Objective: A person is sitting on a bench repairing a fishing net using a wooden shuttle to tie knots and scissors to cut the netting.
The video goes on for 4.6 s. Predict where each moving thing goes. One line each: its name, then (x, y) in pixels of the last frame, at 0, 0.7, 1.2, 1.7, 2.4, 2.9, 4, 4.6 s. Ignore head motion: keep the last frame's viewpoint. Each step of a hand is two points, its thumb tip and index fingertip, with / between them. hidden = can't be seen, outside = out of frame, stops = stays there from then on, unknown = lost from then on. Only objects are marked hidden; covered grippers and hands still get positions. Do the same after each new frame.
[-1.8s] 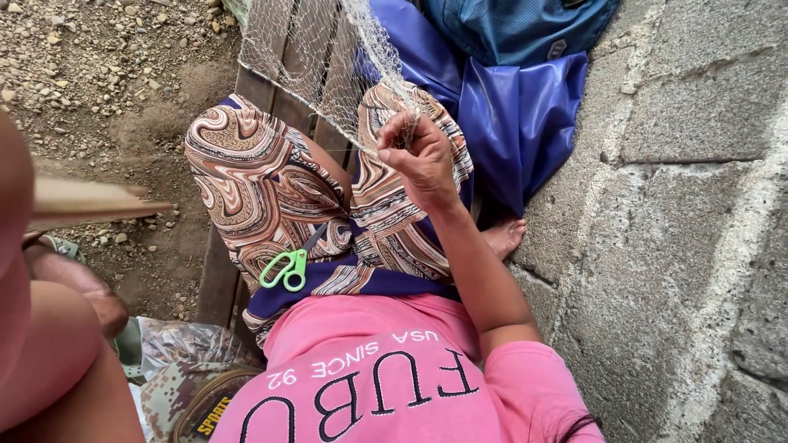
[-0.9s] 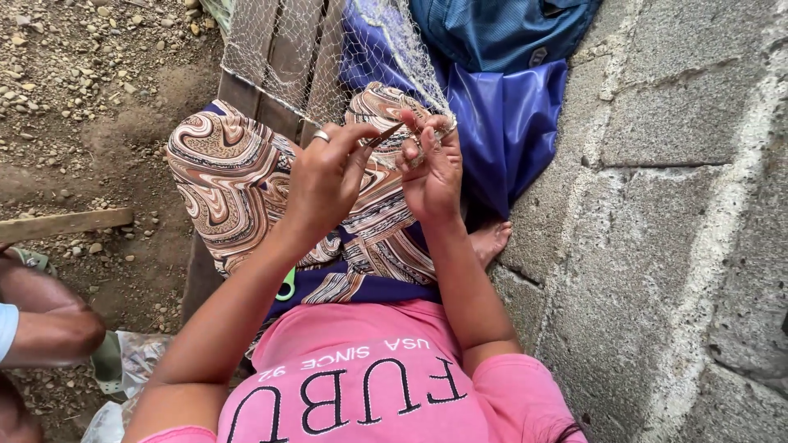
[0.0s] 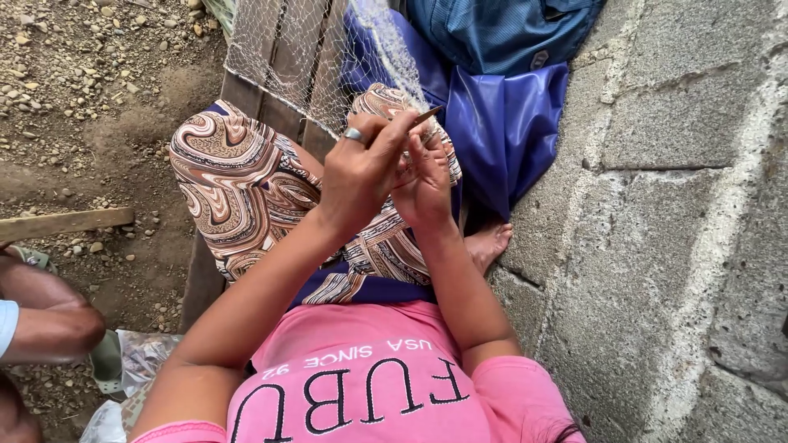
white fishing net: (332, 68) (342, 52) (342, 65) (344, 71) (340, 79) (336, 87) (334, 77) (320, 55)
wooden netting shuttle: (404, 124) (400, 131) (558, 354) (602, 385) (605, 403) (594, 413) (346, 158) (353, 130)
left hand: (401, 135)/(415, 121) (392, 128)/(413, 125) (548, 331)/(580, 360) (572, 366)/(627, 396) (574, 386)/(630, 411) (561, 396)/(614, 414) (321, 164)/(345, 158) (392, 150)/(394, 145)
right hand: (417, 136)/(416, 134) (413, 135)/(416, 132) (421, 124)/(421, 122) (417, 125)/(421, 125) (409, 138)/(413, 135) (398, 163)/(404, 154) (389, 160)/(390, 125) (367, 150)/(377, 122)

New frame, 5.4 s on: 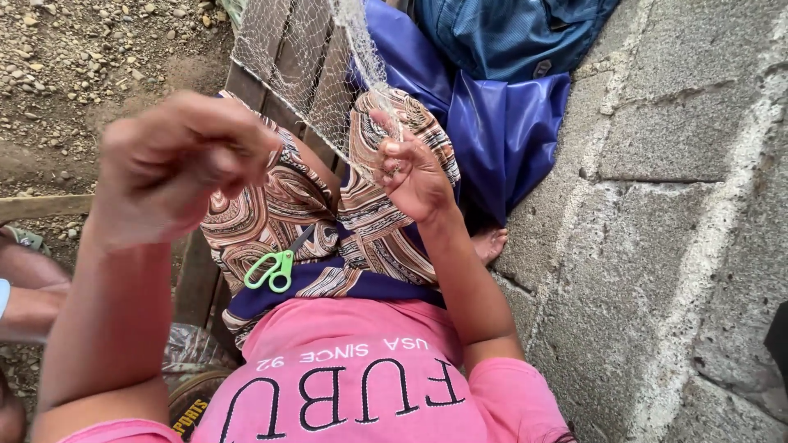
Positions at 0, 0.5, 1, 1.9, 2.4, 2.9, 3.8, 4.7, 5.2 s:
wooden netting shuttle: (305, 126) (268, 125) (286, 197) (310, 286) (368, 306) (396, 313) (275, 123) (300, 121) (252, 254)
left hand: (241, 153)/(264, 137) (333, 141)/(343, 144) (356, 238)/(376, 233) (317, 297)/(343, 278) (363, 307)/(395, 294) (397, 316)/(421, 295) (316, 131)/(339, 131) (383, 169)/(385, 175) (254, 261)/(274, 252)
right hand: (385, 151)/(373, 114) (381, 155)/(363, 120) (376, 161)/(360, 122) (350, 167)/(357, 121) (361, 161)/(364, 125) (392, 167)/(400, 132) (384, 155)/(387, 133) (369, 158)/(366, 122) (368, 144)/(370, 115)

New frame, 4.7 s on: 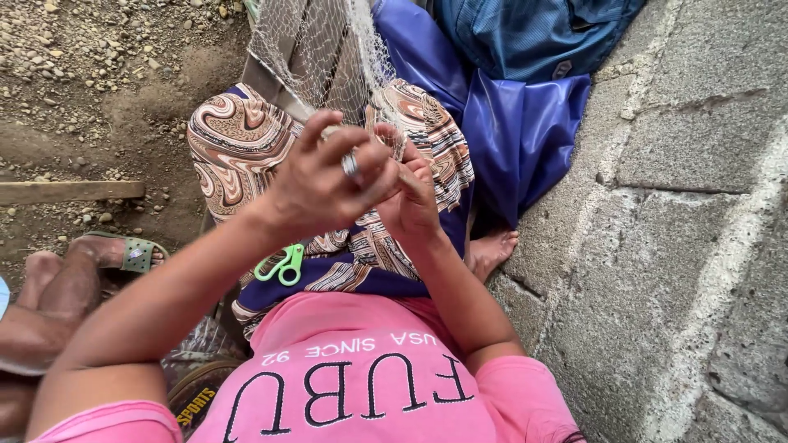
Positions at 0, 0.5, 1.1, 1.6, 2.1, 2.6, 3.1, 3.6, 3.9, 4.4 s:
white fishing net: (342, 59) (339, 68) (335, 71) (357, 70) stops
wooden netting shuttle: (314, 121) (261, 251) (320, 265) (368, 277) (422, 276) (422, 276) (365, 143) (329, 128) (336, 129) (370, 150)
left hand: (396, 170)/(397, 177) (263, 258)/(283, 249) (332, 290)/(361, 273) (374, 283)/(419, 270) (414, 281)/(461, 262) (420, 283)/(460, 264) (351, 140)/(381, 142) (346, 136)/(375, 134) (341, 133)/(369, 136) (361, 145)/(380, 151)
right hand: (381, 158)/(379, 122) (380, 144)/(383, 115) (359, 165)/(372, 124) (430, 136)/(434, 132) (438, 135)/(440, 133) (420, 149)/(429, 145) (421, 152)/(428, 149) (411, 158)/(419, 153) (412, 158)/(419, 156) (408, 166)/(417, 160)

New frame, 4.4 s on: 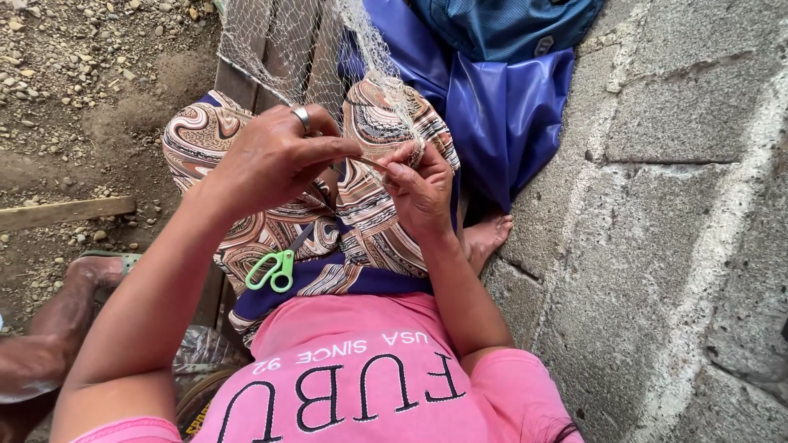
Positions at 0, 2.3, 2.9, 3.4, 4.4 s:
white fishing net: (330, 66) (323, 59) (320, 38) (288, 74) (306, 99)
wooden netting shuttle: (345, 154) outside (294, 189) hidden hidden
left hand: (335, 149)/(355, 154) outside (292, 155)/(307, 159) (217, 193)/(228, 192) (298, 202)/(302, 198)
right hand: (389, 164)/(397, 157) (379, 137)/(394, 120) (402, 110)/(401, 105) (408, 131)/(397, 130) (404, 162)/(397, 156)

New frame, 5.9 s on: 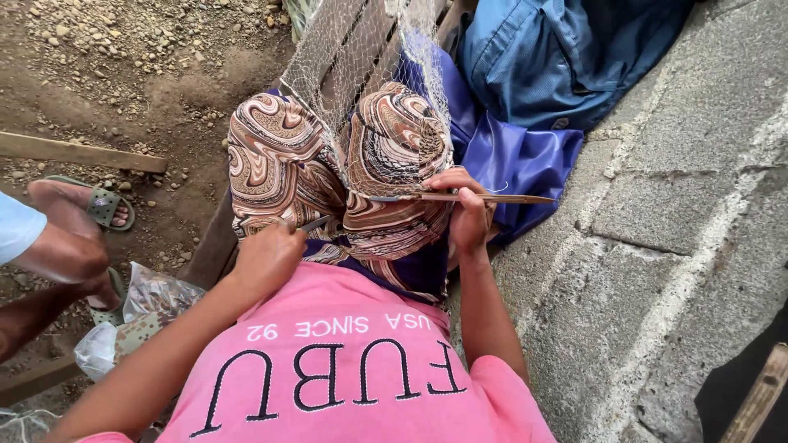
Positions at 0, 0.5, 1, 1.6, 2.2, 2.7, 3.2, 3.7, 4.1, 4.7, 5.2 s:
white fishing net: (376, 92) (374, 89) (381, 79) (381, 79) (381, 79) (381, 79) (381, 79) (372, 101) (366, 115) (341, 121) (360, 122)
wooden netting shuttle: (486, 198) (487, 197) (521, 201) (679, 243) (697, 274) (695, 276) (656, 256) (418, 198) (445, 234) (432, 204) (471, 181)
green-handled scissors: (299, 229) (296, 239) (246, 234) (371, 149) (401, 174) (405, 169) (406, 201) (303, 248) (297, 242) stops
left hand: (300, 246)/(296, 246) (281, 252)/(280, 248) (229, 248)/(237, 243) (381, 180)/(389, 169) (403, 195)/(409, 197) (407, 189)/(414, 191) (402, 229)/(396, 233) (290, 262)/(290, 255) (325, 144)/(343, 170) (220, 170)/(237, 169) (273, 198)/(278, 198)
right hand: (461, 193)/(432, 186) (462, 191)/(432, 188) (496, 201)/(471, 195) (628, 239)/(621, 228) (637, 262)/(628, 247) (635, 263)/(625, 250) (597, 239)/(598, 230) (397, 197)/(399, 180) (422, 227)/(425, 227) (420, 206)/(430, 209) (458, 176)/(472, 188)

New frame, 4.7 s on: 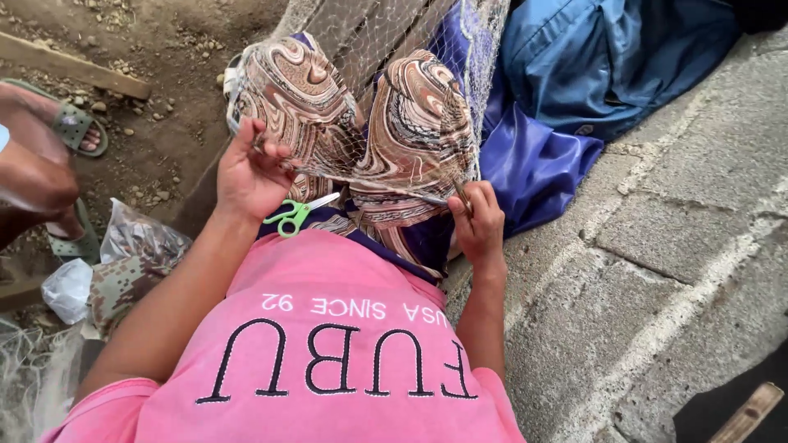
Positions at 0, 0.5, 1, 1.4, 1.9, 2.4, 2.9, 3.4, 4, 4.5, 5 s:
white fishing net: (388, 92) (401, 96) (374, 88) (379, 92) (371, 108) (386, 118) (379, 118) (441, 121) (630, 150) (590, 123) (507, 258)
wooden netting shuttle: (463, 197) (497, 176) (490, 147) (499, 187) (438, 187) (472, 225) (478, 243) (580, 383) (691, 264) (702, 258) hidden
green-handled scissors: (298, 213) (298, 213) (298, 213) (298, 213) (298, 213) (310, 212) (291, 219) (316, 112) hidden hidden (59, 221)
left hand: (242, 119)/(261, 123) (294, 159)/(299, 160) (311, 167)/(318, 163) (310, 164)/(318, 156) (315, 188)/(322, 177) (308, 226)/(309, 213) (278, 237)/(273, 225) (305, 101)/(327, 94) unknown
right hand: (452, 197)/(458, 201) (486, 169)/(496, 184) (474, 147)/(479, 142) (480, 180)/(454, 185) (425, 181)/(414, 173) (461, 212)/(453, 209) (475, 224)/(462, 217) (576, 354)/(557, 327) (773, 254)/(769, 230) (768, 251)/(747, 255) unknown

